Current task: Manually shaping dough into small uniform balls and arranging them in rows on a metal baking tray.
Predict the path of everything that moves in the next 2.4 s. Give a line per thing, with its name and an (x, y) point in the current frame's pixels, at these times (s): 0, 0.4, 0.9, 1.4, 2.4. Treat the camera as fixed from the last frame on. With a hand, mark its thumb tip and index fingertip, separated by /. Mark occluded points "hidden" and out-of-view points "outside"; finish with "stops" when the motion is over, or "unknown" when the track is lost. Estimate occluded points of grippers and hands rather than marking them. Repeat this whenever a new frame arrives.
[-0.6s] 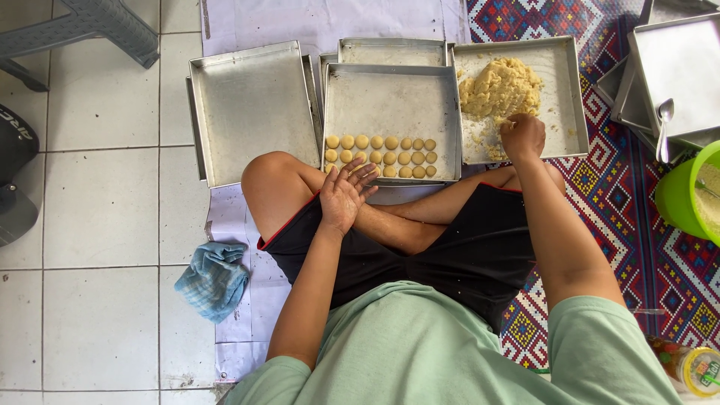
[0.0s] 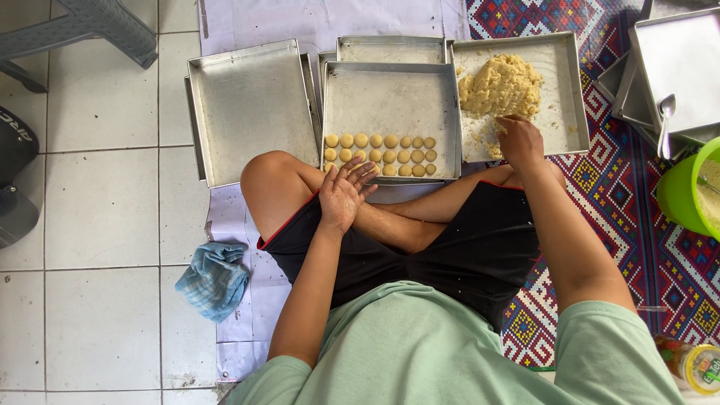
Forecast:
right hand: (499, 135)/(497, 118) (501, 132)/(498, 123) (510, 125)/(509, 116) (511, 129)/(508, 123) (510, 132)/(508, 119)

